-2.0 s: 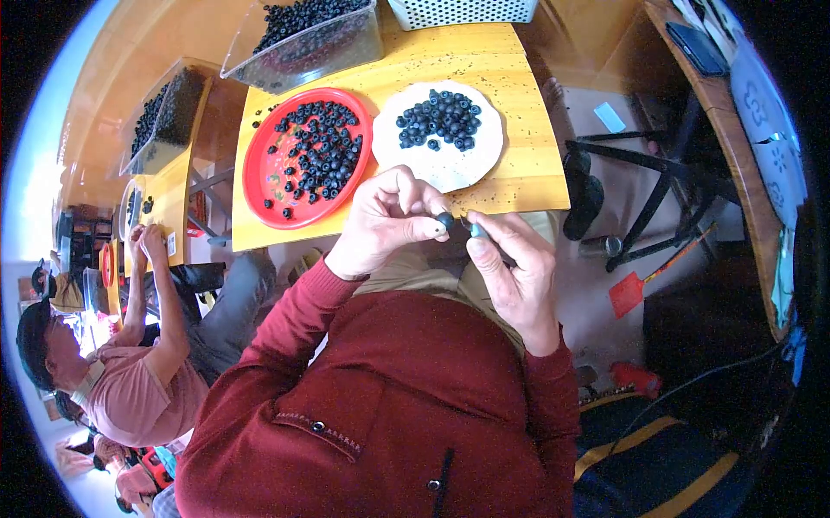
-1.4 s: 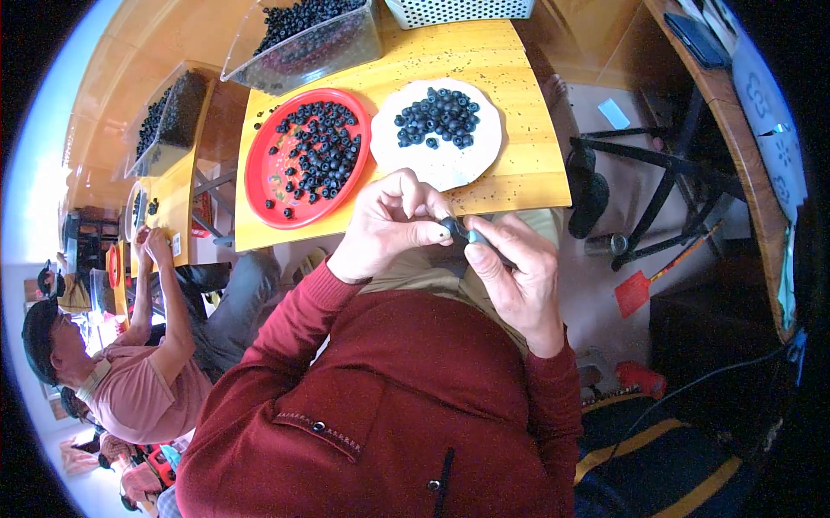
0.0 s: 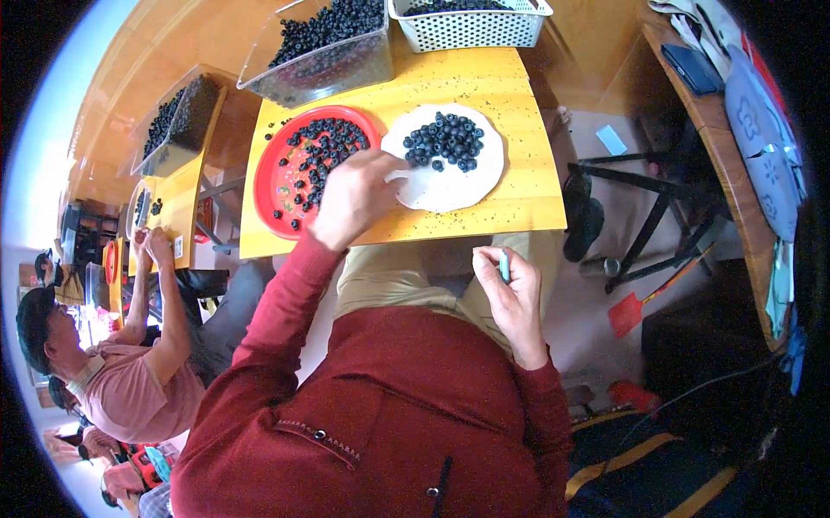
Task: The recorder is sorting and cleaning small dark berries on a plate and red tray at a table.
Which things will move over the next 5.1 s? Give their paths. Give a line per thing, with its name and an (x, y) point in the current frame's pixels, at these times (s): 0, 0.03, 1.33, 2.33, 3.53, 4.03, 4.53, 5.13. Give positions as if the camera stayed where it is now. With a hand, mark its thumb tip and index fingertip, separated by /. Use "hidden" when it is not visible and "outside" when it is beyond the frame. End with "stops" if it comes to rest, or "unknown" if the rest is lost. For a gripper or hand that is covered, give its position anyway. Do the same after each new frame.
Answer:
small teal-handled picking tool: (503, 264) (503, 264) (504, 253) (407, 215) (439, 206) (408, 232) (417, 214) (397, 210)
small dark berry: (437, 166) (437, 166) (429, 191) (394, 205) (386, 242) (394, 232) (391, 228) (382, 200)
left hand: (397, 180)/(397, 166) (406, 181)/(408, 167) (413, 189)/(420, 182) (376, 209)/(385, 198) (369, 238)/(379, 227) (379, 237)/(386, 222) (377, 228)/(382, 218) (369, 201)/(374, 191)
right hand: (479, 258)/(475, 255) (478, 259)/(475, 256) (477, 244)/(475, 244) (408, 221)/(412, 206) (436, 212)/(436, 201) (389, 237)/(397, 217) (400, 224)/(401, 217) (390, 218)/(397, 195)

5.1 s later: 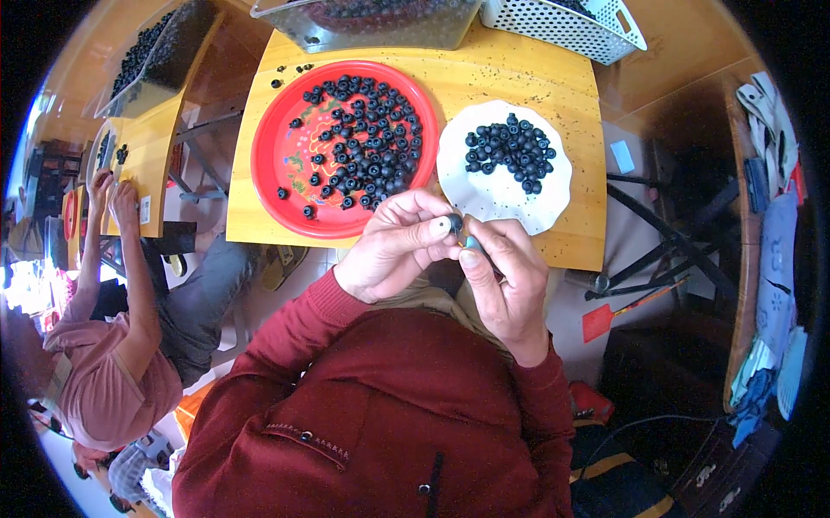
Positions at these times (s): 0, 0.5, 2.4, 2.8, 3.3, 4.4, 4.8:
small teal-handled picking tool: (469, 241) (479, 241) (567, 271) (561, 274) (554, 271) (517, 254) (507, 257)
small dark berry: hidden hidden hidden (526, 194) (517, 201) (499, 233) (494, 243)
left hand: (435, 221)/(444, 210) (446, 226)/(453, 214) (518, 193)/(523, 187) (517, 199)/(518, 190) (509, 202)/(514, 192) (483, 235)/(494, 220) (480, 243)/(486, 230)
right hand: (462, 251)/(470, 220) (472, 251)/(480, 223) (571, 280)/(564, 265) (564, 285)/(557, 270) (557, 282)/(548, 267) (518, 264)/(513, 246) (507, 265)/(507, 244)

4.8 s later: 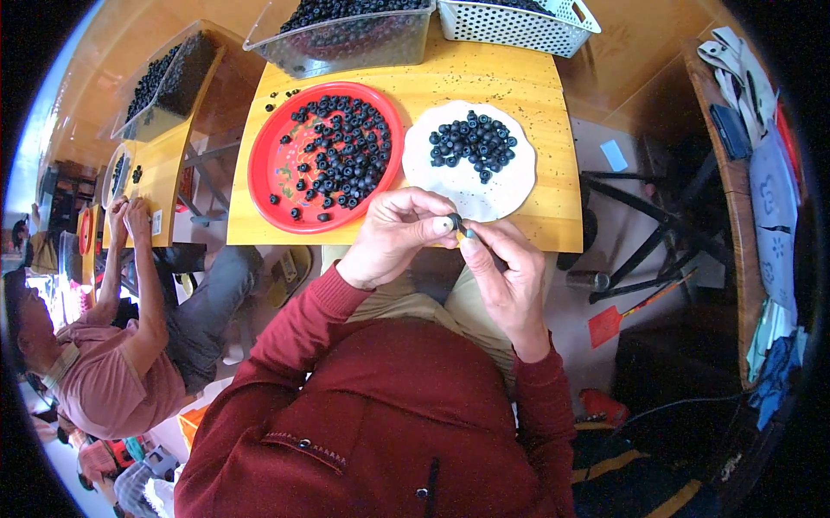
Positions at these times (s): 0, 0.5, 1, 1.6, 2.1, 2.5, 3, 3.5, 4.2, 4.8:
small teal-handled picking tool: (467, 233) (522, 227) (497, 237) (518, 251) (525, 265) (532, 278) (527, 280) (531, 290) stops
small dark berry: (454, 221) (466, 243) (463, 231) (381, 192) hidden hidden hidden hidden hidden hidden
small dark berry: hidden hidden hidden hidden hidden hidden (478, 185) (475, 184) (461, 181) (462, 186)
left hand: (440, 222)/(445, 211) (450, 252)/(454, 237) (449, 234)/(454, 222) (377, 200)/(374, 188) (445, 207)/(451, 189) (479, 192)/(477, 180) (477, 195)/(475, 181) (477, 191)/(471, 182) (457, 192)/(467, 181) (465, 194)/(464, 186)
right hand: (466, 238)/(467, 222) (514, 230)/(512, 216) (493, 245)/(492, 228) (499, 247)/(495, 239) (505, 262)/(501, 254) (514, 273)/(512, 261) (510, 275)/(506, 266) (515, 285)/(511, 274) stops

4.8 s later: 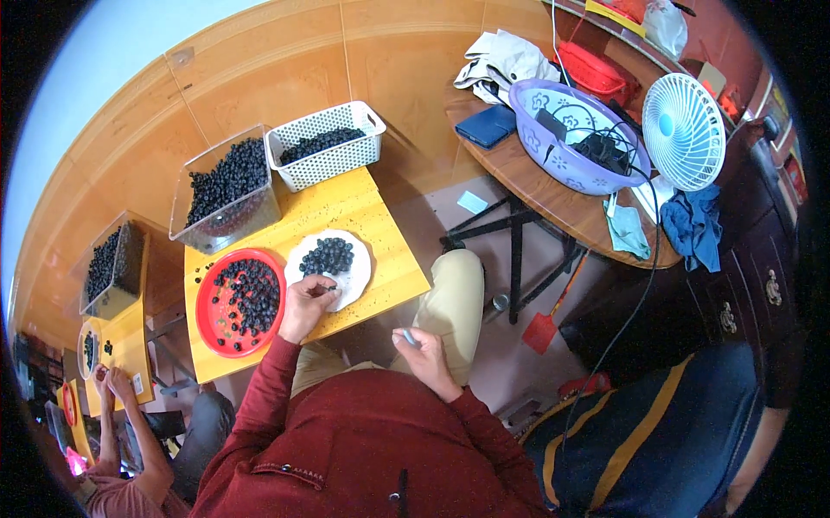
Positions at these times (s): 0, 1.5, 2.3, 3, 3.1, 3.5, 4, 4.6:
small teal-handled picking tool: (409, 337) (418, 331) (415, 333) (395, 330) (389, 326) (344, 307) (320, 298) (327, 299)
small dark berry: (332, 289) (335, 288) (332, 291) (326, 303) (321, 300) (297, 288) (299, 284) (311, 297)
left hand: (336, 293)/(334, 288) (334, 293)/(331, 287) (330, 296)/(329, 289) (322, 307)/(323, 299) (315, 303)/(315, 297) (288, 291)/(291, 281) (286, 290)/(289, 276) (300, 300)/(304, 290)
right hand: (396, 337)/(394, 333) (407, 331)/(406, 329) (404, 331)/(402, 330) (382, 331)/(383, 326) (376, 328)/(378, 323) (330, 310)/(331, 300) (317, 304)/(317, 289) (311, 302)/(314, 289)

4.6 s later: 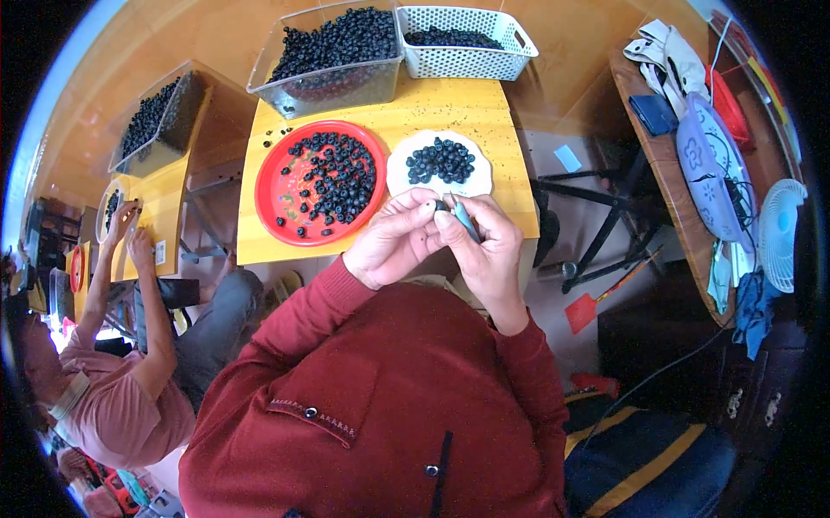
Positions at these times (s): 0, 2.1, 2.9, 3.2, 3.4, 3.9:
small teal-handled picking tool: (463, 218) (487, 227) (489, 239) (495, 247) (496, 248) (489, 245)
small dark berry: hidden hidden hidden (412, 179) (413, 179) (428, 198)
left hand: (424, 206)/(433, 196) (411, 216)/(418, 210) (390, 191)/(386, 181) (408, 188)/(408, 176) (410, 187)/(411, 176) (423, 204)/(426, 192)
right hand: (444, 215)/(447, 199) (485, 234)/(484, 214) (486, 245)/(485, 230) (492, 251)/(492, 235) (493, 254)/(492, 238) (488, 250)/(485, 236)

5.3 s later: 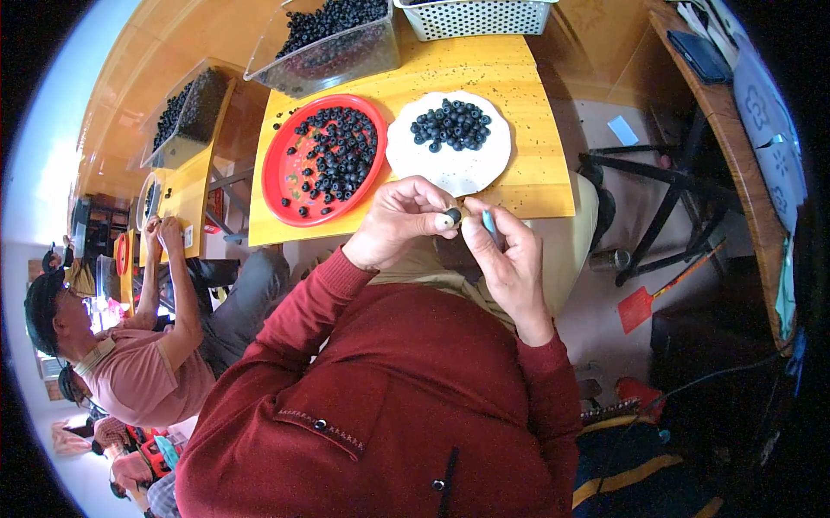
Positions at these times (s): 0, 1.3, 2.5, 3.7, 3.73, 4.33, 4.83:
small teal-handled picking tool: (489, 223) (467, 232) (504, 235) (514, 240) (514, 240) (507, 224) (484, 203)
small dark berry: (453, 216) (454, 223) (385, 158) hidden hidden hidden hidden
small dark berry: hidden hidden hidden (433, 159) (433, 159) (435, 170) (435, 181)
left hand: (444, 219)/(441, 208) (448, 223)/(428, 216) (383, 168)/(377, 161) (430, 167)/(436, 151) (431, 169)/(436, 155) (427, 173)/(431, 161) (418, 182)/(427, 172)
right hand: (471, 221)/(466, 211) (469, 236)/(465, 214) (504, 241)/(501, 229) (515, 247)/(510, 235) (515, 247)/(509, 235) (505, 230)/(496, 223) (483, 213)/(478, 206)

